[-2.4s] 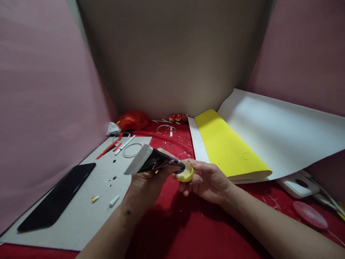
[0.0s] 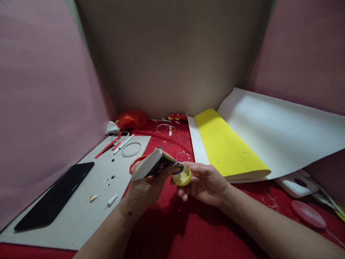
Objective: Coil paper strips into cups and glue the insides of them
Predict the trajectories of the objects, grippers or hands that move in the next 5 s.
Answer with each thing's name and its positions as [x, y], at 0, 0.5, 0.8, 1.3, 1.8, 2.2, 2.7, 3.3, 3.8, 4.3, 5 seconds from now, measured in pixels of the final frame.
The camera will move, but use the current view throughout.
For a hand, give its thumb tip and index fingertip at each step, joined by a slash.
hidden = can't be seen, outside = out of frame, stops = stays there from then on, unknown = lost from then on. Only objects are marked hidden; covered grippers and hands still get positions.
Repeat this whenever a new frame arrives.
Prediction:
black glue tube: [158, 165] [158, 165] [155, 163] [154, 163] [149, 160] [146, 158] [154, 163] [162, 167] [161, 167] [160, 167] [156, 164]
left hand: [175, 168]/[176, 168] [176, 167]/[175, 167] [174, 166]/[172, 165] [172, 163]/[169, 165] [170, 160]/[168, 162] [169, 161]/[170, 162] [175, 165]/[176, 169] [179, 171]/[174, 176] [177, 169]/[177, 171] [176, 169]/[177, 169] [173, 165]/[175, 166]

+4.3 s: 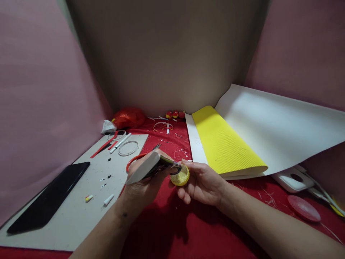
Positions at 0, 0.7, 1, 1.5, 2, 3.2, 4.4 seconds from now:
black glue tube: [155, 166] [151, 163] [149, 162] [147, 160] [142, 159] [147, 159] [144, 146]
left hand: [172, 168]/[174, 167] [169, 163]/[171, 165] [168, 161]/[169, 164] [168, 160]/[169, 162] [165, 161]/[165, 162] [170, 160]/[168, 162] [168, 156]/[160, 164]
right hand: [181, 163]/[176, 170] [181, 163]/[175, 174] [181, 163]/[176, 172] [182, 162]/[176, 174] [182, 162]/[175, 173] [182, 162]/[175, 172] [185, 166]/[172, 162]

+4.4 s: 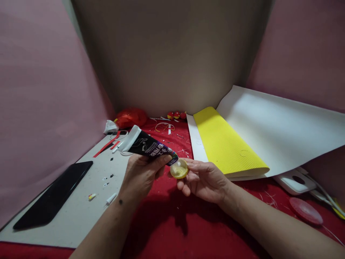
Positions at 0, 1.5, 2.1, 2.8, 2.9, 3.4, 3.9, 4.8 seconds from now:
black glue tube: [148, 146] [154, 155] [155, 159] [155, 161] [156, 161] [156, 162] [153, 160] [146, 159]
left hand: [170, 156]/[163, 164] [170, 163]/[169, 169] [172, 164]/[171, 172] [172, 162]/[168, 168] [172, 163]/[169, 168] [172, 162]/[171, 165] [171, 160]/[171, 162] [167, 158]/[168, 160]
right hand: [187, 166]/[174, 162] [187, 167]/[175, 168] [187, 167]/[175, 168] [187, 166]/[176, 168] stops

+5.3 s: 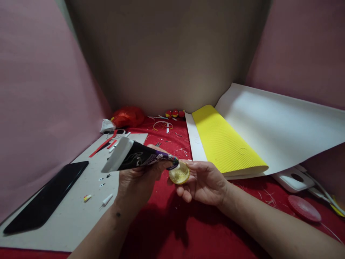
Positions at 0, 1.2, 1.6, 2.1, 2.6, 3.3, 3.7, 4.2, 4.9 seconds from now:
black glue tube: [140, 156] [146, 149] [148, 152] [152, 157] [153, 160] [152, 161] [150, 162] [145, 159] [153, 162]
left hand: [167, 159]/[166, 163] [171, 161]/[165, 172] [171, 161]/[163, 173] [172, 163]/[164, 177] [174, 165]/[170, 176] [172, 163]/[168, 170] [170, 161]/[163, 173] [169, 159]/[163, 173] [172, 164]/[166, 173]

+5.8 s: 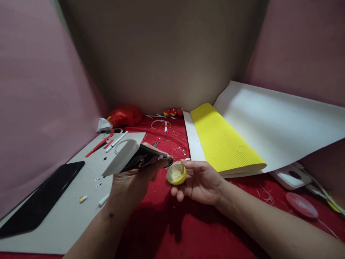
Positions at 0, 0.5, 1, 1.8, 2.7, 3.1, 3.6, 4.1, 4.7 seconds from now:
black glue tube: [139, 158] [129, 152] [134, 152] [140, 156] [149, 165] [149, 164] [148, 166] [146, 167] [144, 168]
left hand: [165, 158]/[158, 170] [161, 157]/[159, 163] [163, 158]/[158, 164] [167, 160]/[162, 170] [167, 166]/[173, 168] [167, 168]/[171, 171] [168, 167]/[175, 169] [168, 166]/[176, 166] [167, 164]/[173, 166]

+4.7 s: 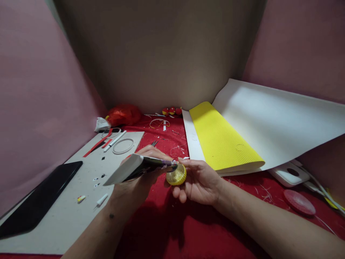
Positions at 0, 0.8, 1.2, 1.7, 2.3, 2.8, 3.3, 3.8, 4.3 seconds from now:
black glue tube: [141, 167] [140, 168] [137, 167] [134, 166] [133, 166] [132, 164] [134, 164] [121, 160] [131, 164]
left hand: [165, 163]/[171, 164] [163, 165]/[170, 164] [164, 161]/[171, 161] [162, 162]/[170, 160] [162, 162]/[168, 160] [163, 161]/[168, 162] [161, 161]/[168, 160] [158, 155]/[160, 159] [164, 161]/[167, 163]

